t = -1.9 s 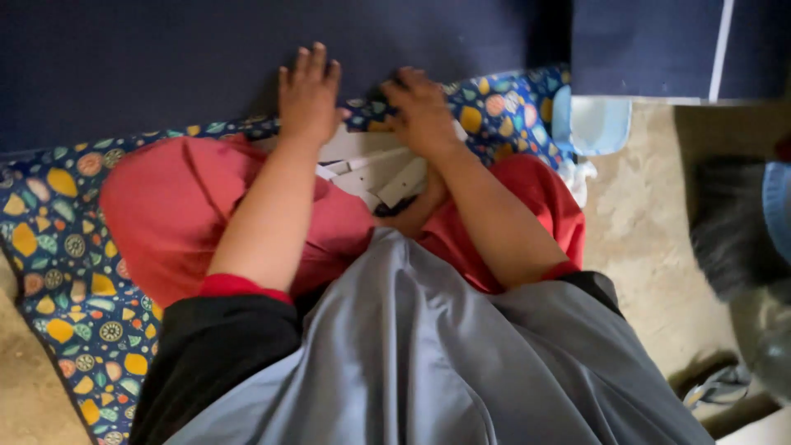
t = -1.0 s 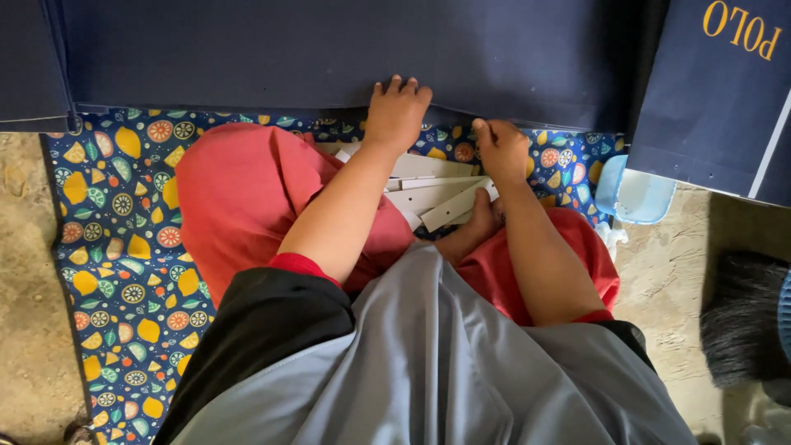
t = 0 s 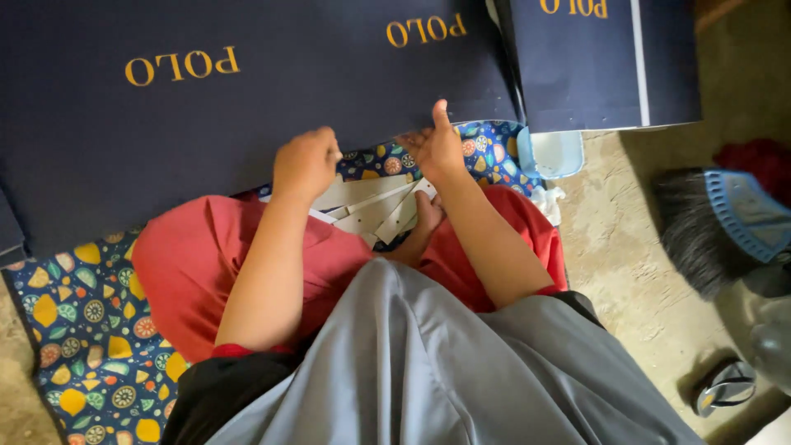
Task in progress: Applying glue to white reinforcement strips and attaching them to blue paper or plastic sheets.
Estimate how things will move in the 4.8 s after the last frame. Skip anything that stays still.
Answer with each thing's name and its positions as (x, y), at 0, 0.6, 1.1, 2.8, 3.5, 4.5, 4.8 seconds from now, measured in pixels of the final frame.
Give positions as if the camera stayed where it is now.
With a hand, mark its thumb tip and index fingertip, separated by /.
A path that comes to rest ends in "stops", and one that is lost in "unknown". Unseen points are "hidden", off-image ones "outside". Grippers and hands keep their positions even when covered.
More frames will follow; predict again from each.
navy POLO paper sheet with cream back: (253, 77) (244, 77) (237, 64) (295, 34) (277, 25) (274, 77) (277, 85)
left hand: (329, 154)/(327, 150) (316, 56)/(321, 56) (348, 101)/(353, 75) (142, 108)/(128, 108) (187, 145)/(160, 150) (193, 100)/(207, 102) (315, 93)/(324, 96)
right hand: (440, 107)/(416, 108) (340, 103)/(365, 66) (378, 78)/(392, 43) (395, 26)/outside (369, 83)/(345, 70) (356, 94)/(344, 82) (361, 94)/(350, 84)

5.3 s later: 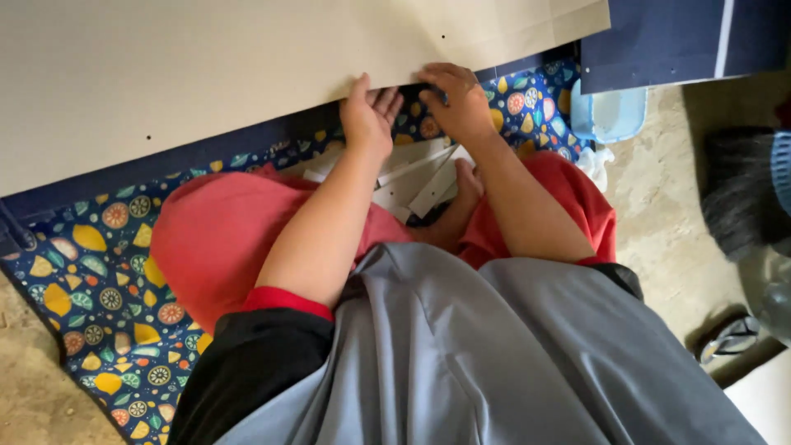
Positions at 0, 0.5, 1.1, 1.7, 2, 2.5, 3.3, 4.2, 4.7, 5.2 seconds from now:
navy POLO paper sheet with cream back: (278, 49) (295, 41) (297, 43) (297, 47) (295, 46) (285, 49) (234, 58) (154, 77) (147, 86) (154, 85)
left hand: (360, 77)/(373, 75) (390, 77)/(401, 79) (390, 72)/(406, 79) (397, 75)/(408, 76) (397, 73)/(406, 73) (396, 68)/(400, 70) (137, 200)/(103, 173) (63, 195)/(56, 195) (50, 179)/(55, 183) (54, 177)/(59, 185)
right hand: (427, 95)/(419, 73) (438, 87)/(433, 68) (412, 84)/(402, 59) (410, 76)/(409, 67) (413, 78)/(409, 68) (407, 68)/(399, 58) (393, 30)/(383, 26) (145, 177)/(114, 163) (114, 178)/(95, 174) (94, 166)/(102, 161)

